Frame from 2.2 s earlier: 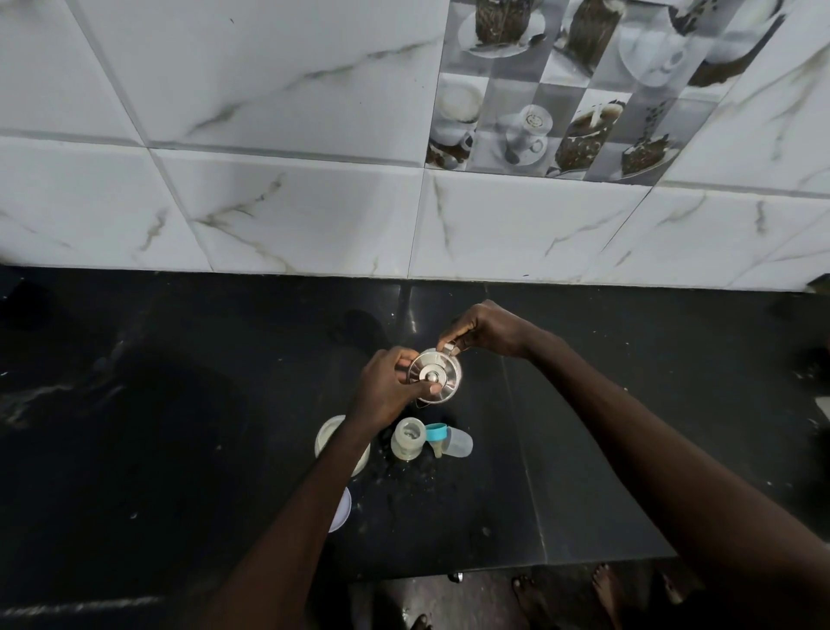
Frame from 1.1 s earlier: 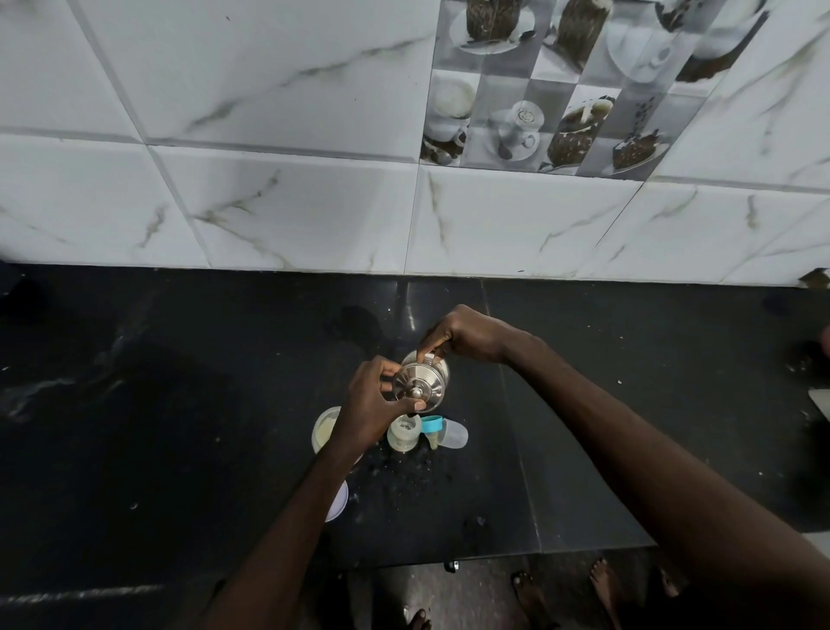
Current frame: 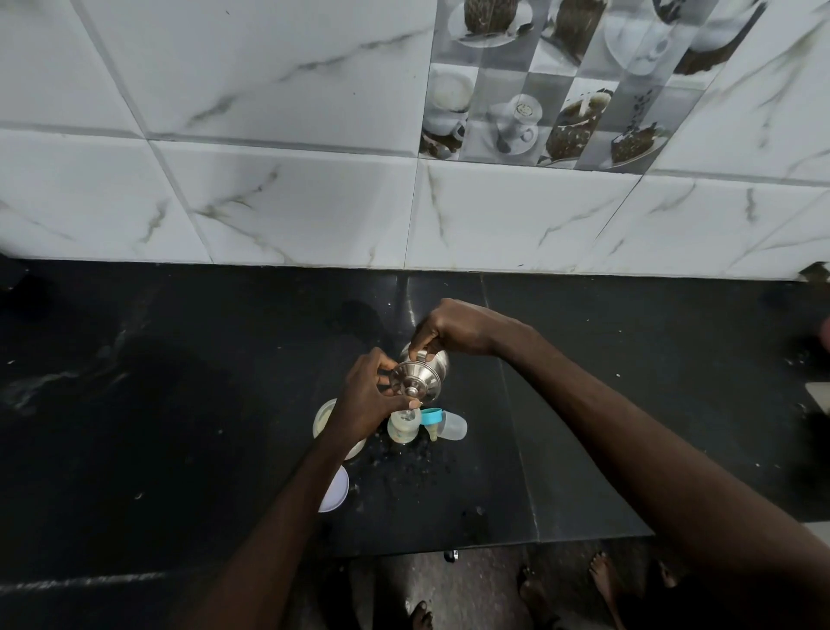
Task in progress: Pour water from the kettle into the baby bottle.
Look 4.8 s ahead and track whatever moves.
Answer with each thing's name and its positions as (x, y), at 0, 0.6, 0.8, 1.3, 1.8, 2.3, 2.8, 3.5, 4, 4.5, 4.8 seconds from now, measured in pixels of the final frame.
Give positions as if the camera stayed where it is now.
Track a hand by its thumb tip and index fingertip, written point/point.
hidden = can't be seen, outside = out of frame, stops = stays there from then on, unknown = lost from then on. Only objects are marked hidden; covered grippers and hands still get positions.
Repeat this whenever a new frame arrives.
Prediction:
small steel kettle: (420, 375) (419, 376) (419, 376) (418, 377) (418, 376) (416, 377) (416, 377) (417, 373) (425, 365) (424, 354) (403, 334)
left hand: (416, 406)/(395, 372) (415, 408)/(393, 373) (415, 407)/(392, 372) (414, 408)/(391, 373) (412, 407)/(389, 372) (410, 410)/(387, 375) (409, 410)/(387, 374) (412, 404)/(390, 369) (416, 390)/(399, 351) (412, 358)/(402, 328) (390, 342)/(384, 322)
right hand: (430, 351)/(407, 352) (429, 350)/(406, 355) (428, 349)/(405, 354) (426, 350)/(405, 356) (422, 349)/(401, 355) (419, 351)/(399, 357) (424, 351)/(401, 358) (428, 343)/(404, 349) (448, 338)/(425, 335) (448, 334)/(441, 324) (432, 327)/(428, 318)

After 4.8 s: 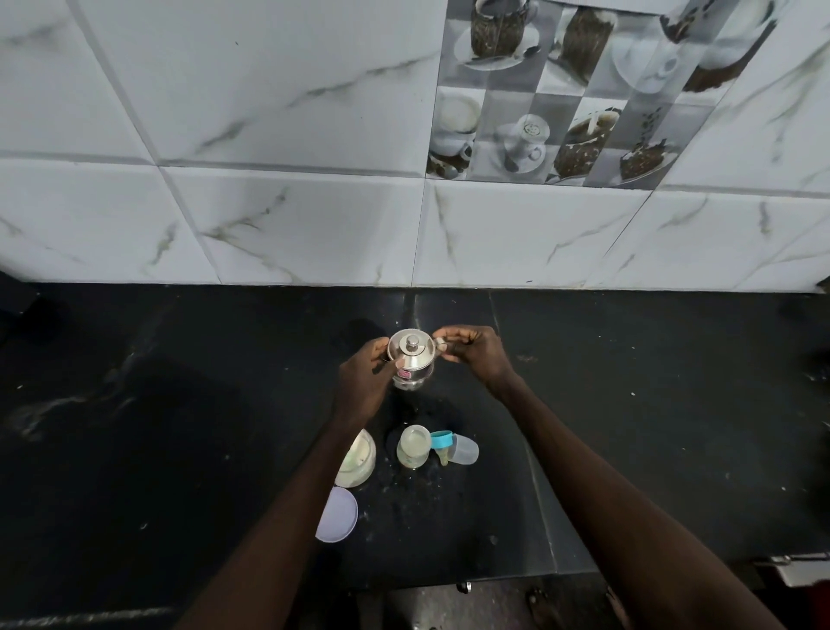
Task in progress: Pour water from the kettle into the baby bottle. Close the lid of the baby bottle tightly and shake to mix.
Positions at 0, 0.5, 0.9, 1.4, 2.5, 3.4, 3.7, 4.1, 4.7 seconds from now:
small steel kettle: (412, 357) (377, 338) (371, 328) stops
teal bottle ring with nipple: (442, 442) (442, 442) (442, 442) (442, 442) (435, 438) (435, 419) (425, 440) (413, 440) (413, 437)
left hand: (399, 365)/(392, 344) (363, 342)/(356, 325) (357, 331)/(351, 316) (359, 330)/(350, 315) (436, 464)/(426, 437) (431, 437)/(419, 420) (423, 451)/(419, 433) (420, 455)/(404, 420) (423, 453)/(399, 418)
right hand: (442, 348)/(437, 339) (410, 343)/(404, 333) (403, 336)/(394, 325) (402, 333)/(403, 317) (434, 443)/(439, 417) (441, 432)/(438, 406) (432, 448)/(418, 426) (420, 445)/(407, 429) (418, 445)/(416, 421)

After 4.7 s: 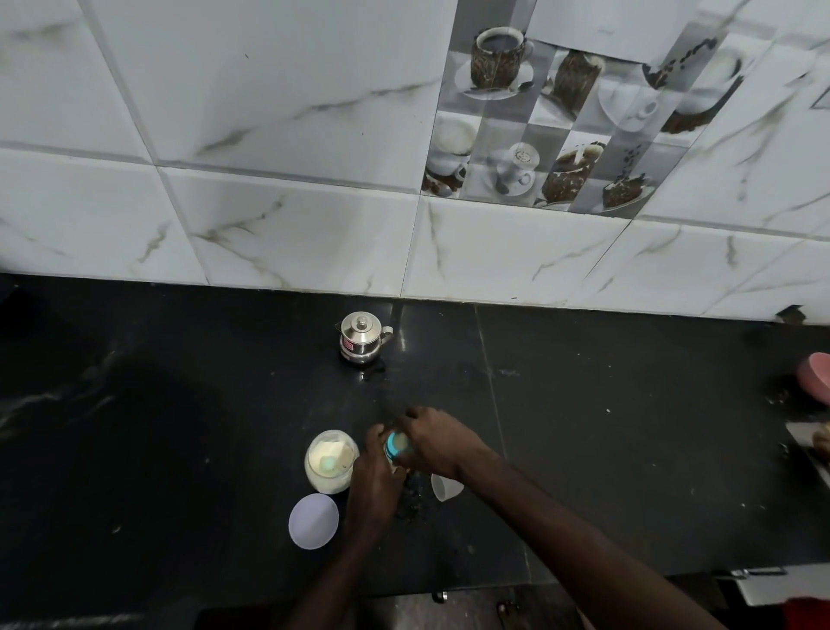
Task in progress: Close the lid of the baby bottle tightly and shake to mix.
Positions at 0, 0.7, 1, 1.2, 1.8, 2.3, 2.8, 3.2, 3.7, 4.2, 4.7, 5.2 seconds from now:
clear plastic bottle cap: (446, 487) (446, 487) (446, 487) (446, 487) (446, 487) (446, 487) (446, 487) (446, 487) (446, 487) (446, 484) (429, 441) (398, 445)
left hand: (406, 462)/(384, 426) (405, 459)/(389, 434) (407, 462)/(391, 438) (408, 458)/(390, 437) (410, 453)/(388, 438) (411, 461)/(384, 438) (404, 460)/(386, 443) stops
right hand: (402, 454)/(400, 430) (401, 459)/(401, 425) (404, 454)/(403, 429) (406, 456)/(406, 443) (411, 452)/(414, 447) (459, 486)/(455, 433) (400, 466)/(381, 423) (406, 458)/(399, 441) (402, 458)/(406, 428) (451, 505)/(440, 468) (424, 461)/(420, 421) (400, 452)/(394, 435)

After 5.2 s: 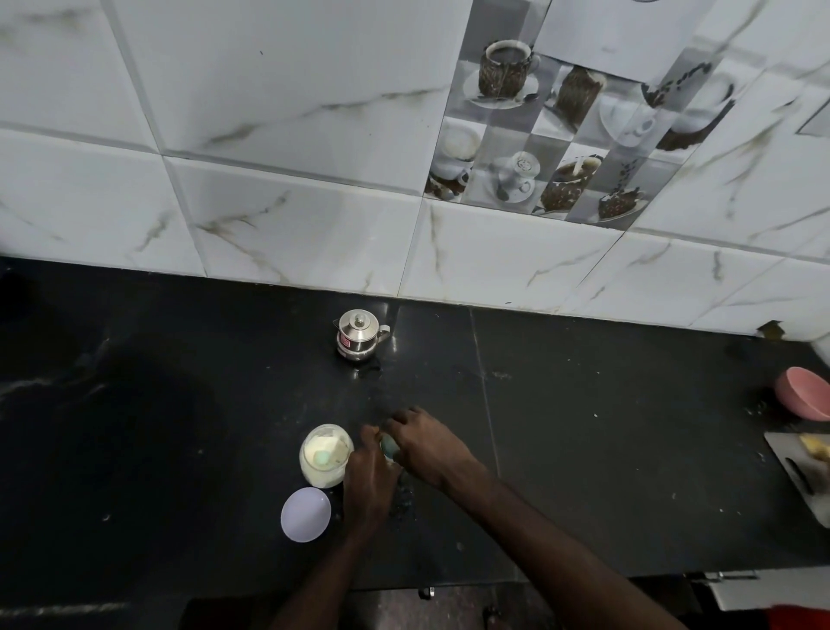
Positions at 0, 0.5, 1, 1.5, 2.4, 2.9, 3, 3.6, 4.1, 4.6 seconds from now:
clear baby bottle: (390, 460) (391, 461) (392, 459) (396, 458) (401, 453) (406, 462) (415, 446) (423, 450) (427, 437) (417, 449)
teal bottle ring with nipple: (389, 448) (391, 448) (392, 446) (398, 443) (414, 435) (422, 426) (437, 417) (449, 425) (460, 420) (440, 418)
clear plastic bottle cap: (390, 443) (392, 442) (395, 441) (401, 436) (421, 421) (429, 411) (448, 403) (461, 413) (475, 410) (451, 405)
left hand: (395, 456)/(381, 441) (398, 459)/(382, 437) (399, 458)/(384, 438) (401, 442)/(399, 436) (405, 458)/(387, 420) (368, 448)/(372, 398) (376, 451)/(381, 399) (361, 435)/(361, 393) (357, 428)/(359, 393) (364, 412)/(368, 392)
right hand: (395, 449)/(389, 431) (394, 450)/(390, 435) (395, 455)/(386, 427) (401, 474)/(414, 417) (400, 449)/(423, 401) (408, 440)/(436, 394) (413, 433)/(445, 390) (431, 432)/(464, 403) (437, 422)/(469, 400) (429, 420)/(455, 398)

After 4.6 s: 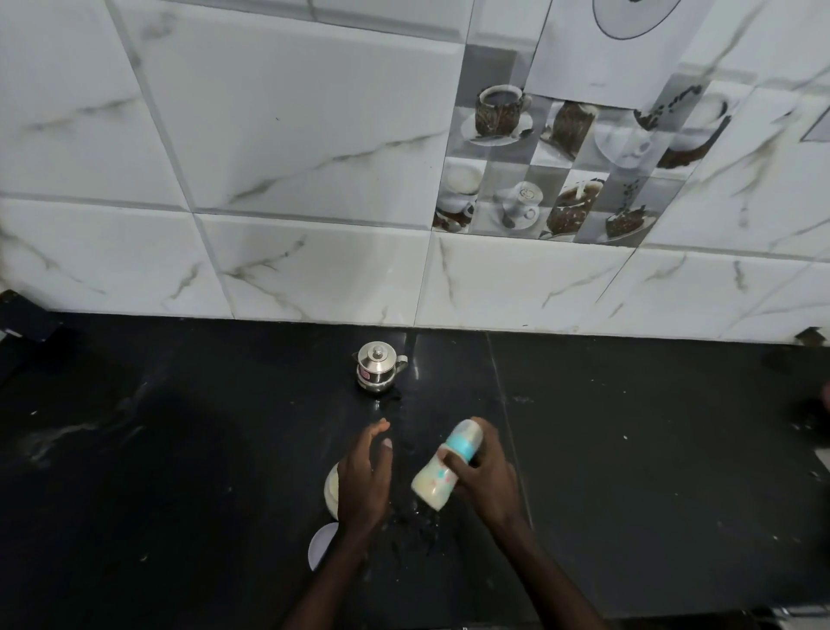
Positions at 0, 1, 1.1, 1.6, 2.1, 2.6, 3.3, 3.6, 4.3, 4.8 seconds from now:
clear baby bottle: (438, 479) (443, 473) (447, 462) (447, 471) (433, 467) (430, 486) (430, 474) (436, 481) (442, 470) (458, 451)
teal bottle ring with nipple: (460, 447) (467, 443) (480, 443) (477, 449) (463, 441) (454, 450) (456, 439) (456, 438) (461, 430) (482, 418)
clear plastic bottle cap: (468, 434) (476, 430) (494, 432) (490, 439) (475, 430) (461, 439) (465, 428) (461, 426) (468, 415) (492, 405)
left hand: (385, 444)/(387, 424) (378, 433)/(382, 415) (377, 433)/(381, 415) (377, 433)/(382, 415) (374, 436)/(379, 416) (370, 435)/(377, 415) (371, 430)/(377, 412) (371, 431)/(377, 413) (373, 427)/(379, 409) (373, 423)/(379, 406)
right hand: (449, 449)/(474, 426) (449, 451)/(483, 416) (457, 446)/(493, 420) (454, 455)/(488, 427) (443, 448)/(475, 420) (437, 459)/(463, 434) (443, 448)/(464, 427) (443, 446)/(461, 421) (448, 445)/(471, 403) (460, 433)/(488, 394)

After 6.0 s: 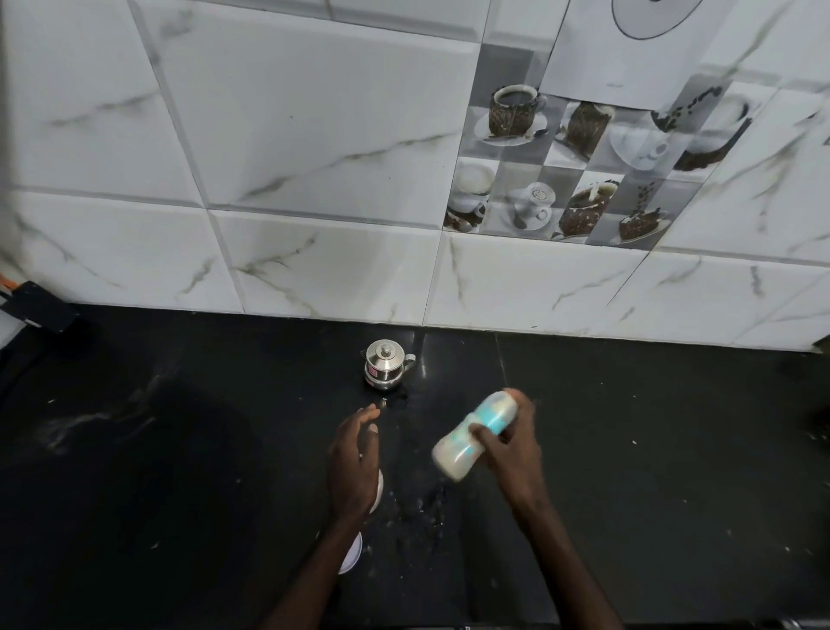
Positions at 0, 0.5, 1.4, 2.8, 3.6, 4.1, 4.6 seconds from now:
clear baby bottle: (460, 449) (442, 479) (442, 480) (459, 451) (461, 447) (461, 447) (447, 465)
teal bottle ring with nipple: (490, 417) (467, 441) (464, 441) (491, 422) (494, 425) (495, 424) (472, 435)
clear plastic bottle cap: (502, 405) (476, 428) (472, 427) (502, 412) (510, 416) (509, 415) (482, 421)
right hand: (475, 427)/(505, 392) (460, 447)/(485, 419) (453, 451)/(476, 420) (471, 431)/(500, 403) (472, 429)/(505, 406) (476, 430)/(509, 405) (459, 452)/(488, 408)

